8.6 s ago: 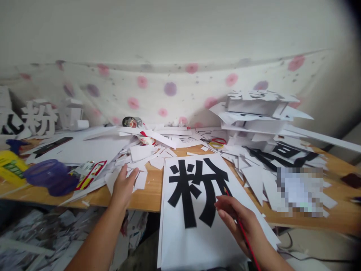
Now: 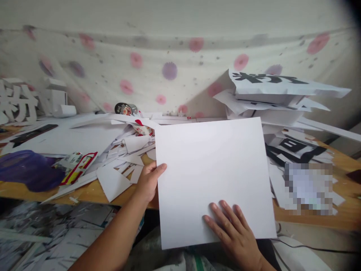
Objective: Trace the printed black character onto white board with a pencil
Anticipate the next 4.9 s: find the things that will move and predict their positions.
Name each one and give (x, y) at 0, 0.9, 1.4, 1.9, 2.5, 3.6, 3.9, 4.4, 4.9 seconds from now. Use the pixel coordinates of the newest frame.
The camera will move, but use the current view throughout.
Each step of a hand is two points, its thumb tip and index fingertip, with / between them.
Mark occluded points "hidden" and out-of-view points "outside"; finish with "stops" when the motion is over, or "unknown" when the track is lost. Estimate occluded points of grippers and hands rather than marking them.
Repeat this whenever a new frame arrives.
paper sheet with printed black character: (272, 81) (272, 81) (272, 81) (268, 81) (276, 102) (223, 184) (227, 187) (225, 184) (218, 182)
white board: (213, 181) (205, 177) (217, 173) (203, 183) (192, 175) (210, 208) (207, 206) (213, 198) (192, 181)
left hand: (168, 164)/(168, 164) (172, 165)/(173, 161) (176, 164)/(176, 160) (176, 166)/(177, 165) (177, 166)/(180, 164) (175, 170)/(175, 169) (174, 169)/(173, 168) (175, 159)/(177, 160) (177, 160)/(180, 156)
right hand: (223, 227)/(205, 217) (217, 238)/(208, 217) (278, 103)/(280, 83) (283, 86)/(282, 82) (299, 141)/(290, 123) (251, 266)/(235, 241) outside/(233, 243) (209, 206)/(207, 180) (201, 205)/(197, 180)

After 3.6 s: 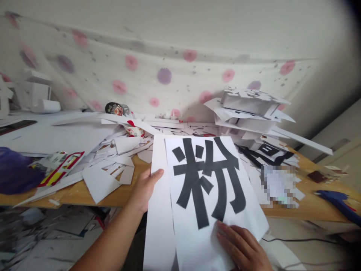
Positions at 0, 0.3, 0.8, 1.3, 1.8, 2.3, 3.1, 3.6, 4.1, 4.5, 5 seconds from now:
paper sheet with printed black character: (210, 184) (213, 186) (211, 184) (203, 181) (200, 181) (197, 186) (197, 191) (196, 191) stops
white board: (195, 197) (195, 196) (201, 192) (196, 185) (194, 184) (193, 190) (196, 194) (195, 192) stops
left hand: (165, 170)/(166, 169) (165, 169)/(164, 169) (166, 160)/(168, 161) (168, 160)/(171, 158) (172, 171)/(172, 160) (171, 169)/(163, 152) (166, 166)/(162, 157) (166, 161)/(165, 159) (164, 160)/(164, 158) stops
right hand: (230, 256)/(218, 235) (225, 265)/(216, 238) (197, 204)/(195, 180) (189, 204)/(186, 180) (186, 206)/(185, 182) (179, 190)/(176, 172) (172, 195)/(170, 176) (169, 200)/(167, 178) stops

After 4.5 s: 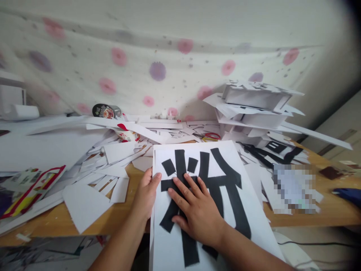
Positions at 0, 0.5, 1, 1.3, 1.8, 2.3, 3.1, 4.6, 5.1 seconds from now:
paper sheet with printed black character: (203, 203) (205, 203) (203, 202) (204, 201) (206, 201) (198, 194) (200, 191) (199, 185) (199, 186)
white board: (201, 205) (203, 205) (202, 205) (203, 204) (205, 203) (198, 195) (199, 191) (197, 185) (197, 186)
red pencil: hidden hidden hidden hidden hidden hidden (259, 145) (189, 187) (200, 186)
left hand: (163, 172)/(163, 167) (162, 172)/(162, 168) (167, 176)/(168, 172) (172, 184)/(170, 170) (172, 184)/(170, 170) (171, 182)/(167, 169) (167, 175)/(164, 159) (167, 178)/(166, 168) (166, 179)/(167, 168)
right hand: (173, 220)/(168, 191) (174, 218)/(168, 191) (174, 217)/(169, 191) (176, 214)/(170, 190) (176, 251)/(168, 216) (252, 214)/(236, 204) (256, 151)/(255, 148) (169, 166)/(168, 170) (177, 161)/(176, 167)

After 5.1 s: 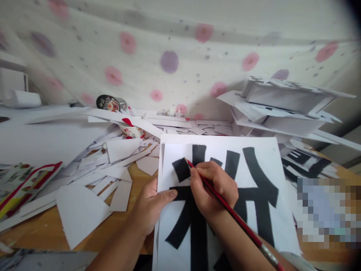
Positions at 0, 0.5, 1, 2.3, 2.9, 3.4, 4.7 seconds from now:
red pencil: (230, 212) (235, 194) (242, 204) (231, 206) (237, 203) (238, 202) (242, 186)
right hand: (194, 171)/(194, 179) (197, 167)/(200, 173) (201, 172)/(205, 185) (190, 181)/(194, 193) (196, 183)/(202, 198) (197, 181)/(201, 195) (208, 172)/(211, 185)

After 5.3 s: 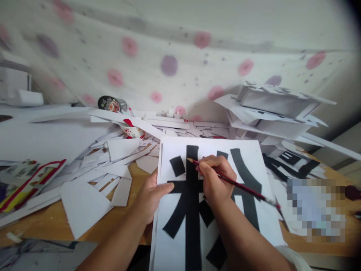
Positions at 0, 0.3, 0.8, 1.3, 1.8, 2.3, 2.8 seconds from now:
paper sheet with printed black character: (211, 203) (213, 211) (212, 218) (209, 214) (213, 210) (212, 211) (210, 209)
white board: (209, 202) (211, 209) (210, 215) (210, 205) (211, 204) (210, 207) (209, 208)
red pencil: (232, 182) (215, 168) (190, 162) (210, 230) (218, 204) (219, 188) (236, 195)
right hand: (202, 164)/(202, 168) (199, 151)/(194, 142) (177, 160)/(176, 146) (205, 208)/(198, 213) (209, 185)/(204, 186) (210, 168)/(204, 159) (216, 160)/(207, 150)

